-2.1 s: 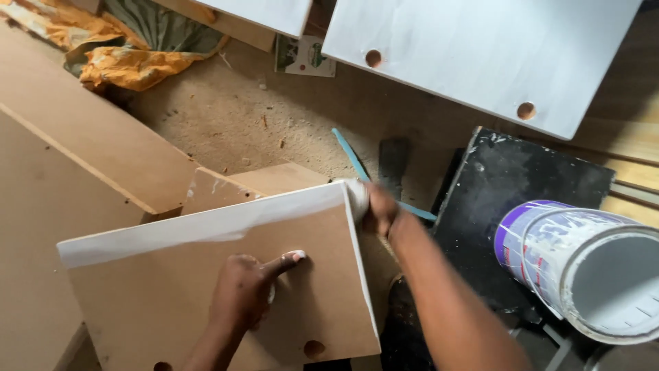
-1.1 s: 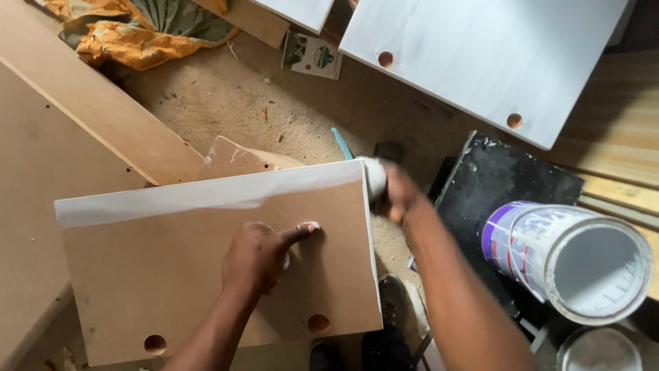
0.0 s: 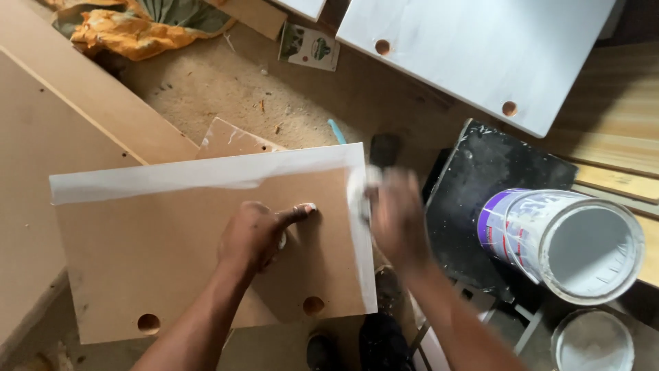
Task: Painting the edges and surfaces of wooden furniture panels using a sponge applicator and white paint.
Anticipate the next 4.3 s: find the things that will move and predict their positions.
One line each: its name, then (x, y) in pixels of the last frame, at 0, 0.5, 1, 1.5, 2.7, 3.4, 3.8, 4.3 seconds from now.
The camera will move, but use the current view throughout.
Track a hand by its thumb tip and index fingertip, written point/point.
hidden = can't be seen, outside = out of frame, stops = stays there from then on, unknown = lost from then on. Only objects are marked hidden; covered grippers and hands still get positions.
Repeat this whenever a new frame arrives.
white sponge applicator: (359, 192) (380, 120) (385, 313) (364, 237) (371, 294) (349, 107) (368, 331) (373, 234)
brown panel with white-painted edges: (218, 244) (222, 243) (234, 245) (239, 243) (242, 234) (224, 241) (217, 246) (228, 238)
right hand: (372, 190)/(372, 197) (374, 123)/(368, 124) (391, 306)/(387, 304) (376, 221)/(376, 215) (389, 305)/(366, 280) (358, 112)/(360, 109) (380, 323)/(386, 323) (382, 226)/(385, 235)

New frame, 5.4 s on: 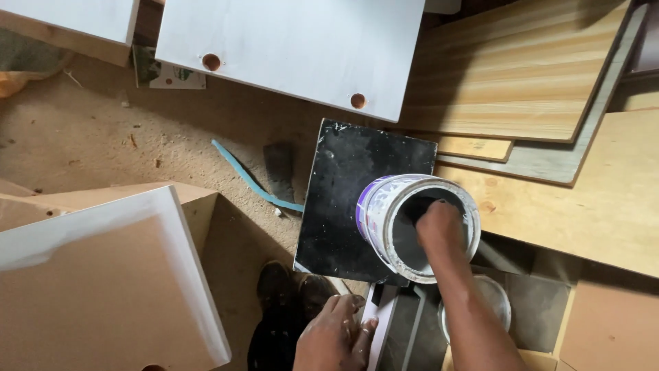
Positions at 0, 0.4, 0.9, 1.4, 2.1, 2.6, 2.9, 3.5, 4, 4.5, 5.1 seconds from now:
white sponge applicator: (372, 235) (415, 226) (410, 246) (393, 257) (219, 264) (247, 343) (185, 190) (188, 141) (254, 329) (205, 168) (274, 337)
brown panel with white-painted edges: (67, 304) (67, 304) (67, 304) (67, 304) (33, 324) (28, 324) (21, 323) (19, 322) (17, 327) (9, 319) outside
left hand: (372, 320)/(360, 308) (374, 317)/(363, 293) (402, 309)/(391, 263) (296, 283)/(310, 284) (119, 257)/(88, 309) (116, 249)/(85, 309) (122, 249)/(79, 309) (128, 250)/(88, 306) (127, 252)/(93, 310) (120, 247)/(85, 305) (113, 247)/(74, 314)
right hand: (434, 226)/(430, 227) (426, 214)/(427, 214) (421, 227)/(414, 228) (405, 249)/(381, 243) (234, 269)/(227, 269) (259, 332)/(258, 327) (194, 191)/(200, 202) (199, 137)/(196, 138) (258, 308)/(262, 314) (207, 157)/(199, 161) (265, 309)/(252, 321)

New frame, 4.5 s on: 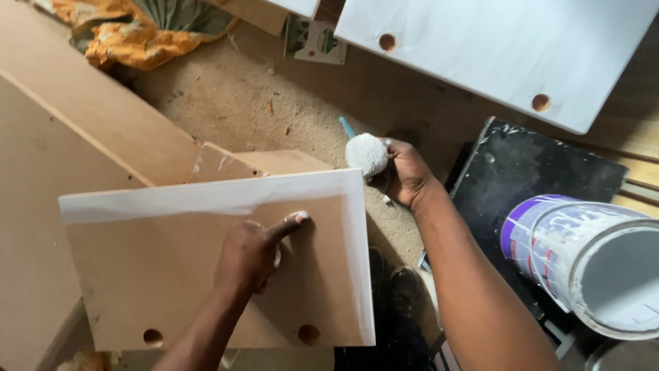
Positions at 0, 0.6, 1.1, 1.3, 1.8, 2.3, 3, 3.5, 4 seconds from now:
white sponge applicator: (367, 155) (387, 328) (365, 138) (361, 270) (380, 173) (400, 298) (379, 188) (379, 167) (387, 328)
brown panel with white-painted edges: (221, 263) (212, 272) (204, 276) (199, 277) (205, 273) (207, 274) (210, 267) (221, 264) (222, 267)
right hand: (373, 144)/(362, 146) (381, 299)/(367, 306) (375, 143)/(375, 133) (367, 276)/(377, 279) (400, 166)/(396, 169) (412, 290)/(406, 286) (402, 204)/(412, 208) (389, 164)/(374, 167) (389, 304)/(371, 313)

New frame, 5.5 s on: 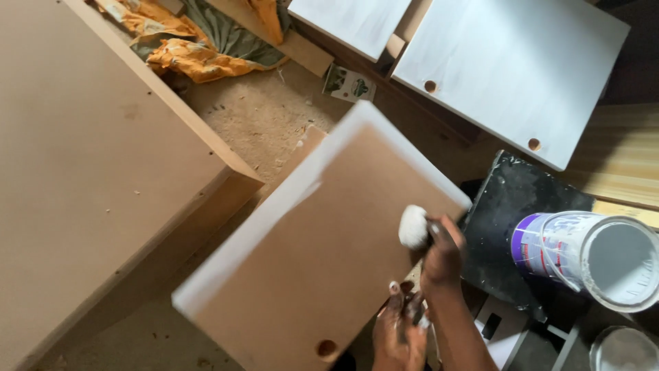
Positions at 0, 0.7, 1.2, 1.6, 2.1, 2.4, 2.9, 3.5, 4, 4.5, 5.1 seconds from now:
white sponge applicator: (414, 227) (589, 280) (586, 276) (584, 273) (581, 270) (593, 264) (598, 273) (544, 267) (430, 230) (391, 265) (404, 269)
brown panel with white-painted edges: (319, 258) (314, 236) (314, 236) (314, 236) (314, 236) (314, 236) (314, 236) (314, 236) (316, 247) (314, 245) (314, 251)
left hand: (390, 289)/(413, 282) (505, 290)/(506, 278) (593, 286)/(565, 262) (581, 283)/(558, 264) (586, 296)/(571, 276) (590, 299)/(576, 278) (592, 303)/(578, 280) (502, 251)/(501, 248) (364, 191)/(328, 161) stops
right hand: (430, 224)/(427, 225) (616, 291)/(601, 276) (592, 259)/(581, 263) (596, 258)/(596, 260) (592, 255)/(585, 260) (610, 251)/(596, 255) (603, 257)/(588, 262) (565, 267)/(540, 251) (445, 237)/(435, 222) (412, 267)/(401, 253) (411, 273)/(391, 264)

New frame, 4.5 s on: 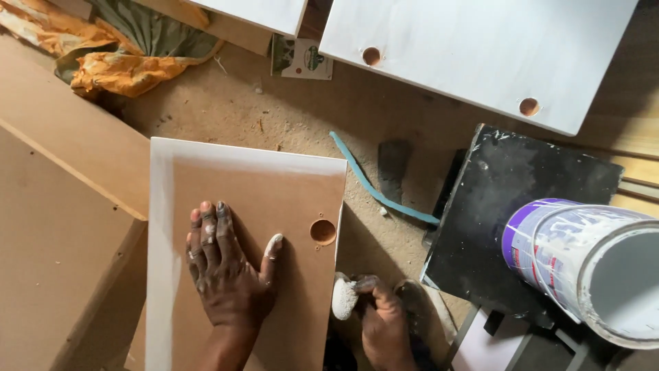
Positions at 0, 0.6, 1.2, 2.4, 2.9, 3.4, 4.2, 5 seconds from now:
white sponge applicator: (344, 298) (371, 288) (351, 172) (344, 254) (335, 308) (337, 370) (368, 146) (362, 151)
brown panel with white-painted edges: (239, 299) (240, 306) (241, 306) (239, 299) (248, 298) (249, 306) (252, 312) (251, 314)
left hand: (279, 241)/(218, 208) (278, 242)/(218, 210) (278, 243)/(217, 210) (281, 238)/(221, 205) (303, 251)/(231, 208) (318, 259)/(256, 201) (318, 263)/(261, 206) (317, 266)/(258, 210)
right hand: (368, 297)/(355, 281) (377, 295)/(358, 281) (364, 181)/(359, 182) (361, 267)/(365, 278) (352, 286)/(344, 287) (352, 357)/(357, 345) (382, 160)/(382, 147) (372, 154)/(358, 144)

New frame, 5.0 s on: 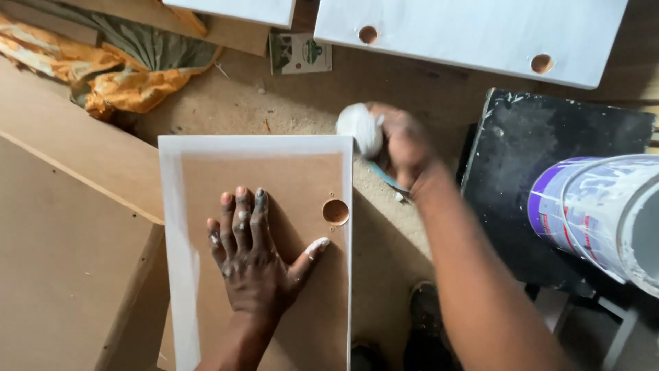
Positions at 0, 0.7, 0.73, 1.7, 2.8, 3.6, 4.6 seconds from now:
white sponge applicator: (359, 130) (355, 219) (352, 221) outside (413, 321) hidden (657, 221)
brown panel with white-painted edges: (263, 299) (270, 296) (270, 298) (256, 301) (260, 269) (274, 262) (274, 262)
left hand: (324, 246)/(258, 195) (323, 241)/(258, 194) (323, 241)/(258, 195) (318, 234)/(257, 190) (327, 276)/(264, 236) (627, 340)/(590, 277) (653, 326)/(621, 264)
right hand: (370, 131)/(354, 123) (373, 225)/(374, 224) (372, 229)/(382, 217) outside (415, 290)/(406, 298) (648, 227)/(647, 222) outside/(655, 214)

